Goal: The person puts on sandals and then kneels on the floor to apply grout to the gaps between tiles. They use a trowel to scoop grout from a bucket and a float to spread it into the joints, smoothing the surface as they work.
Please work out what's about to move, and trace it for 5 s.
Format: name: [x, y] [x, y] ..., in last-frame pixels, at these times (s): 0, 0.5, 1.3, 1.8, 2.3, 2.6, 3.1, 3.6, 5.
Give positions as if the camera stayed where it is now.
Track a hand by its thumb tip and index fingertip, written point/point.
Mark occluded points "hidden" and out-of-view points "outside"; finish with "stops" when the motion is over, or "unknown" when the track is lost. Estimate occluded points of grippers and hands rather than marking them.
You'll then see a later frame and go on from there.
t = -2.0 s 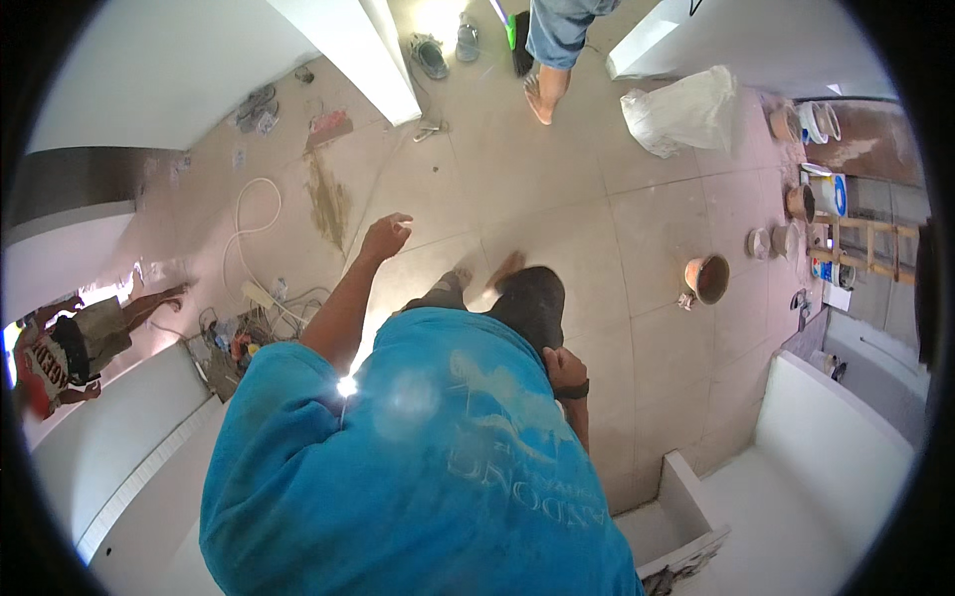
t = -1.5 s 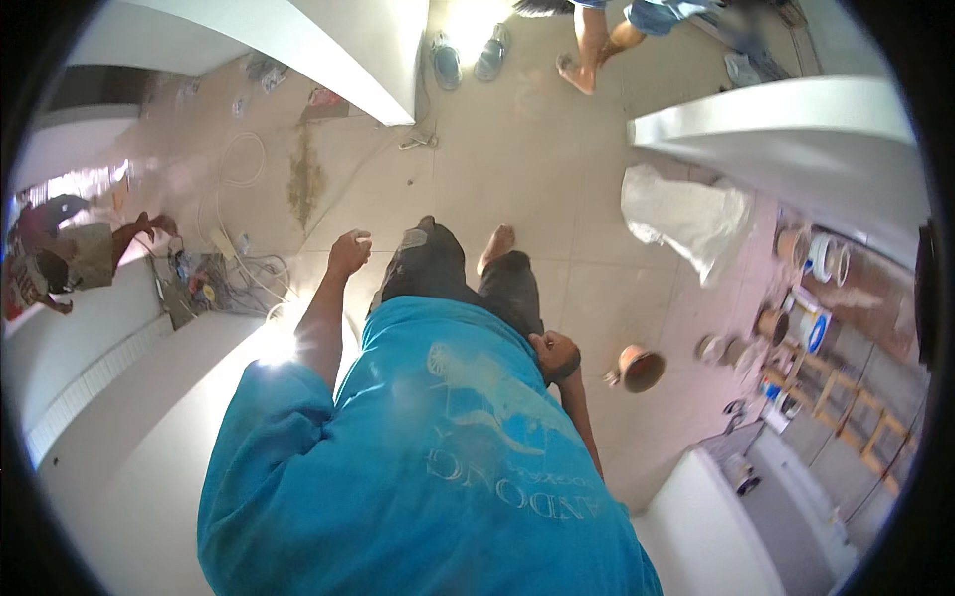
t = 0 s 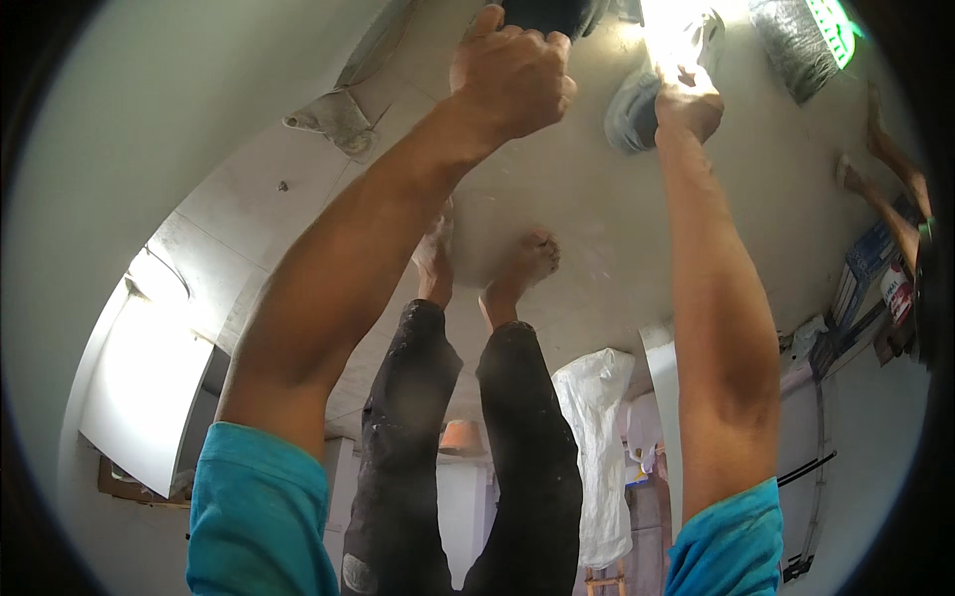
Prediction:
grey clog sandal: [543, 16] [537, 32] [479, 105] [467, 109] [438, 127] [425, 173] [422, 220] [419, 199] [438, 280]
grey clog sandal: [645, 101] [672, 126] [597, 253] [611, 223] [604, 186] [573, 195] [480, 210] [503, 258] hidden
left hand: [551, 77]/[542, 67] [623, 89]/[615, 62] [552, 159]/[566, 110] [536, 162]/[549, 123] [518, 165]/[522, 155] [487, 212]/[473, 212] [466, 302]/[461, 275] [464, 243]/[451, 212] [495, 333]/[490, 310]
right hand: [662, 67]/[677, 69] [680, 124]/[697, 118] [581, 173]/[594, 164] [587, 132]/[602, 114] [612, 128]/[622, 104] [603, 182]/[614, 160] [463, 278]/[469, 241] [507, 239]/[519, 219] [563, 214]/[571, 200]

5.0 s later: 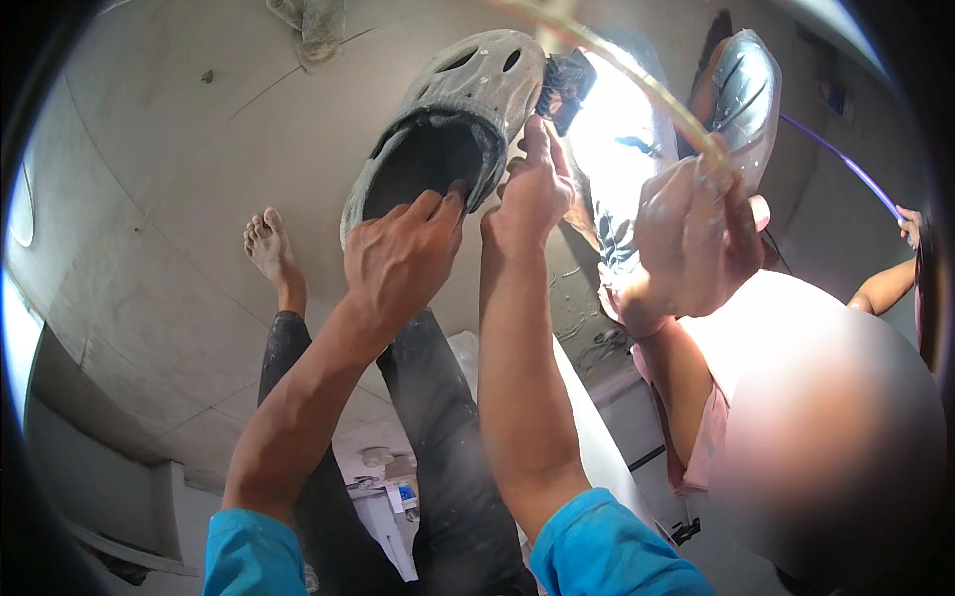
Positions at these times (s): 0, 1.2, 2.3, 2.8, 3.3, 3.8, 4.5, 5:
grey clog sandal: [445, 134] [327, 178] [292, 189] stops
grey clog sandal: hidden [456, 160] [405, 155] [401, 148] stops
putty knife trowel: [310, 21] [310, 21] hidden [262, 228] [231, 246] [247, 274] [159, 595] hidden
small rectangular grout float: hidden hidden hidden hidden [333, 44] [444, 288] outside hidden
left hand: [454, 223]/[457, 194] [359, 247]/[349, 240] [296, 34]/[298, 19] [334, 226]/[323, 249] [323, 229]/[325, 250] [331, 247]/[345, 263] [202, 525]/[215, 534] [193, 574]/[202, 559]
right hand: [535, 124]/[532, 122] [512, 124]/[519, 128] [381, 237]/[393, 221] [318, 105]/[330, 80] [325, 71]/[358, 47] [438, 316]/[458, 274] outside unknown

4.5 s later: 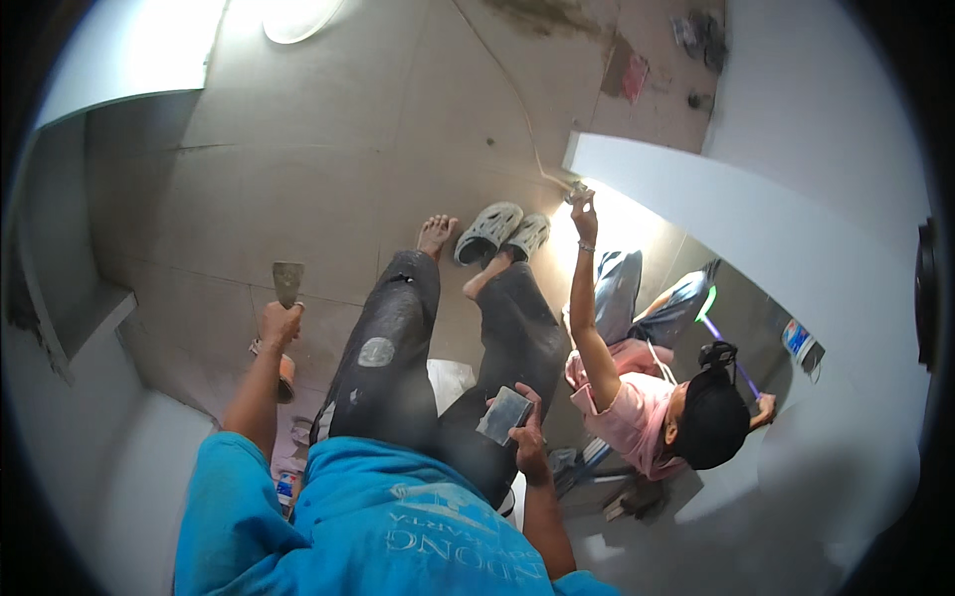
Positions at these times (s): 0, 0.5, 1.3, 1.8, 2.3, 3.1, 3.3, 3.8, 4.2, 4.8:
putty knife trowel: [286, 288] [335, 286] [365, 344] [339, 408] [255, 344] [358, 457] [340, 458] [404, 479] [347, 454] [227, 436]
small rectangular grout float: [504, 416] [599, 410] [672, 383] [612, 326] [784, 376] [726, 226] [580, 230] [437, 250] [281, 248] [170, 290]
left hand: [303, 305]/[297, 319] [355, 297]/[348, 302] [380, 342]/[375, 344] [362, 406]/[359, 406] [289, 325]/[300, 333] [378, 444]/[390, 450] [368, 439]/[382, 443] [427, 466]/[439, 464] [374, 446]/[388, 445] [237, 410]/[253, 418]
right hand: [513, 429]/[516, 386] [595, 406]/[608, 378] [661, 381]/[694, 347] [607, 337]/[609, 310] [765, 374]/[782, 352] [700, 240]/[702, 220] [584, 246]/[579, 229] [474, 238]/[417, 233] [292, 256]/[281, 230] [166, 290]/[162, 266]

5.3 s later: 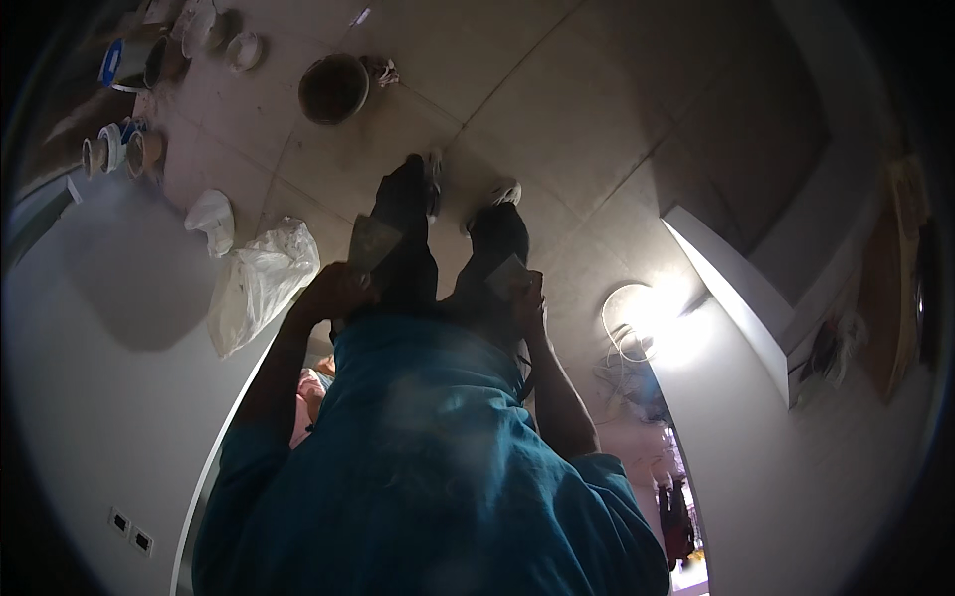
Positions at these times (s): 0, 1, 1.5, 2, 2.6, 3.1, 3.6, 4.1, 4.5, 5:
putty knife trowel: [370, 246] [259, 149] [364, 55] outside [618, 25] [575, 191] [599, 187] [607, 178] [606, 164] [608, 164]
small rectangular grout float: [509, 279] [475, 121] [540, 106] [600, 96] [576, 145] [576, 145] [584, 145] [629, 101] [618, 49] [601, 21]
orange grout bucket: [334, 89] [292, 109] outside [550, 17] [601, 77] stops
left hand: [368, 302]/[361, 291] [291, 149]/[285, 142] [329, 7]/[324, 0] outside [599, 46]/[594, 42] [563, 134]/[578, 147] [573, 139]/[596, 142] [619, 104]/[635, 92] [617, 53]/[620, 39] [603, 24]/[599, 11]
right hand: [513, 280]/[527, 275] [475, 124]/[475, 117] [506, 67]/[512, 57] [590, 107]/[603, 104] [608, 123]/[609, 122] [577, 192]/[576, 190] [599, 186]/[599, 182] [607, 179]/[609, 174] [611, 168]/[612, 165] [612, 165]/[612, 163]

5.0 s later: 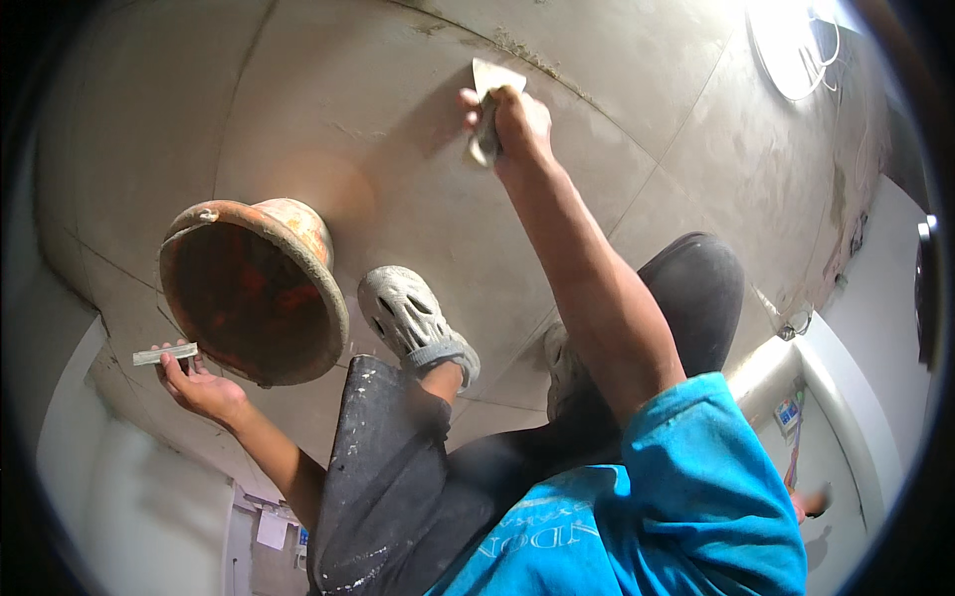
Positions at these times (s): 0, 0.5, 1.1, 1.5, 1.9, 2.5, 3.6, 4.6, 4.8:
putty knife trowel: [494, 98] [479, 77] [438, 86] [407, 71] [401, 75] [401, 65] [407, 67] [383, 61] [370, 53]
small rectangular grout float: [164, 355] [165, 351] [177, 350] [204, 385] [194, 357] [261, 311] [294, 177] stops
orange grout bucket: [254, 291] [254, 291] [249, 293] [192, 268] [175, 245] [152, 217] stops
left hand: [162, 357]/[158, 345] [160, 359]/[159, 340] [169, 360]/[175, 335] [193, 395]/[200, 357] [181, 376]/[193, 333] [269, 311]/[243, 296] [316, 188]/[266, 164] stops
right hand: [497, 92]/[487, 82] [481, 71]/[470, 66] [449, 66]/[436, 59] [426, 39]/[413, 31] [401, 59]/[398, 56] [407, 50]/[400, 49] [416, 47]/[407, 44] [385, 29]/[383, 30] [371, 18]/[366, 24]

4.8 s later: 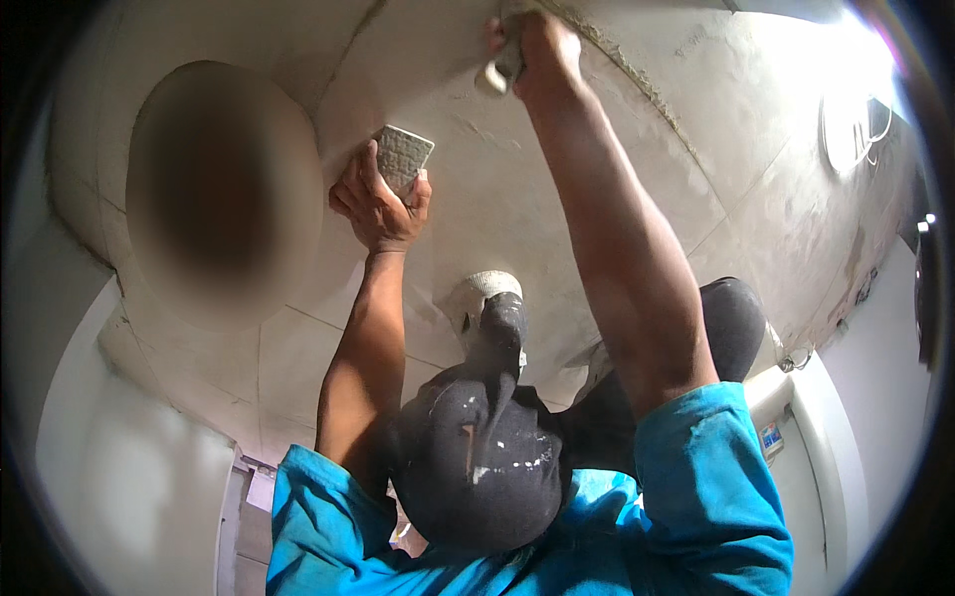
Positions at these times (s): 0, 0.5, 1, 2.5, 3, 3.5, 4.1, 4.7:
putty knife trowel: [506, 51] [471, 33] [454, 21] [440, 24] [719, 169] [675, 130] hidden hidden
right hand: [517, 16]/[506, 18] outside outside [439, 1]/[432, 0] [728, 194]/[733, 160] [693, 164]/[678, 132] outside [630, 51]/[615, 26]

